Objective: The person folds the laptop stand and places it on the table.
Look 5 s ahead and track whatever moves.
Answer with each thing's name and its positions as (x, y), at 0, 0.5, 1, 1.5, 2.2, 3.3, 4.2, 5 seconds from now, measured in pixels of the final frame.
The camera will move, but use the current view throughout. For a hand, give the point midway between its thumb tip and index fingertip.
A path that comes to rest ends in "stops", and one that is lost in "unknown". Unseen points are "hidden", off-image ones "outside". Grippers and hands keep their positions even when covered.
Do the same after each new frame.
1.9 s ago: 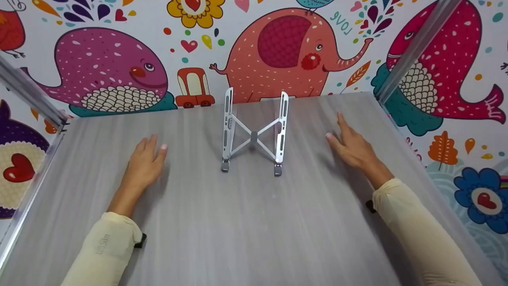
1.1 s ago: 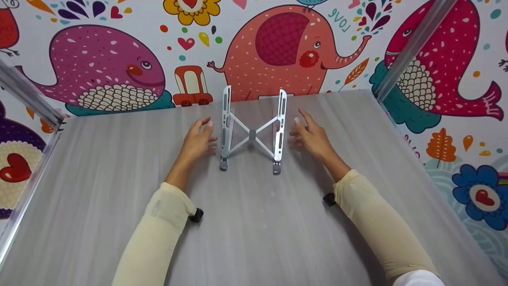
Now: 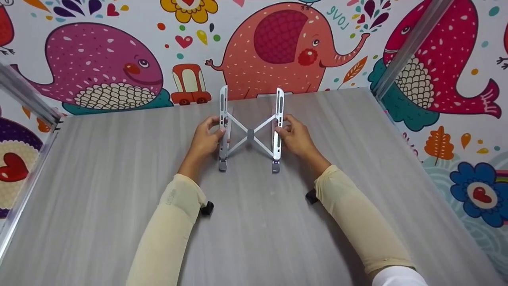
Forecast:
silver folding laptop stand: (251, 134) (251, 144) (254, 154) (254, 155) (254, 153) (257, 148) (257, 143) (254, 143)
left hand: (224, 128) (223, 142) (225, 153) (225, 155) (228, 154) (238, 152) (253, 148) (252, 173)
right hand: (275, 129) (276, 135) (278, 144) (279, 146) (278, 148) (273, 149) (260, 149) (257, 127)

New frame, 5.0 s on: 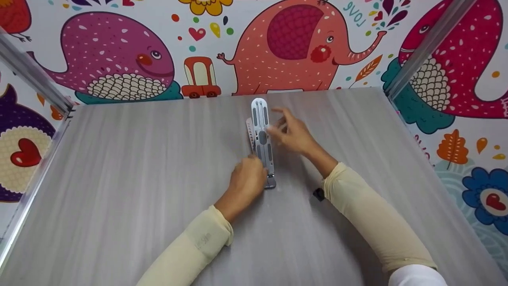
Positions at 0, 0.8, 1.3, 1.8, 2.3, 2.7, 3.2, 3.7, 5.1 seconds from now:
silver folding laptop stand: (263, 139) (262, 138) (263, 138) (265, 142) (264, 144) (263, 143) (262, 144) (264, 145) (260, 152)
left hand: (260, 169) (261, 164) (265, 172) (246, 170) (240, 162) (234, 172) (234, 175) (231, 173) (229, 146)
right hand: (266, 122) (250, 107) (253, 106) (270, 110) (278, 116) (288, 122) (280, 143) (284, 148) (289, 182)

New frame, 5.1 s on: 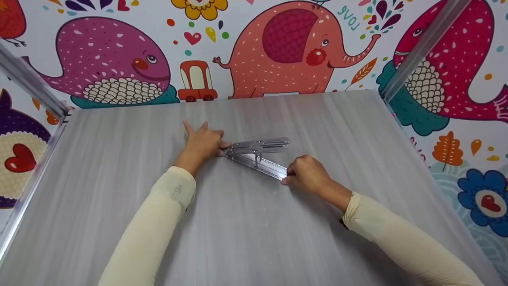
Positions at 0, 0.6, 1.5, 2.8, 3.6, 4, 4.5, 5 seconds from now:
silver folding laptop stand: (256, 156) (259, 156) (263, 158) (266, 164) stops
left hand: (226, 150) (243, 151) (250, 148) (256, 147) (246, 156) (246, 151) (256, 153) (260, 161)
right hand: (285, 185) (287, 172) (281, 192) (271, 197) (280, 153) (280, 150) (267, 155) (269, 162)

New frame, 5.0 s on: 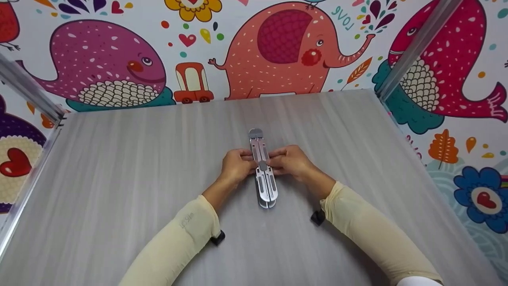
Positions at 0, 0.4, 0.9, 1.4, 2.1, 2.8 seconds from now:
silver folding laptop stand: (263, 167) (262, 169) (262, 169) (262, 169) (258, 147) (258, 148)
left hand: (256, 162) (255, 167) (268, 195) (268, 199) (262, 174) (262, 172)
right hand: (266, 163) (265, 169) (268, 196) (268, 199) (262, 175) (262, 174)

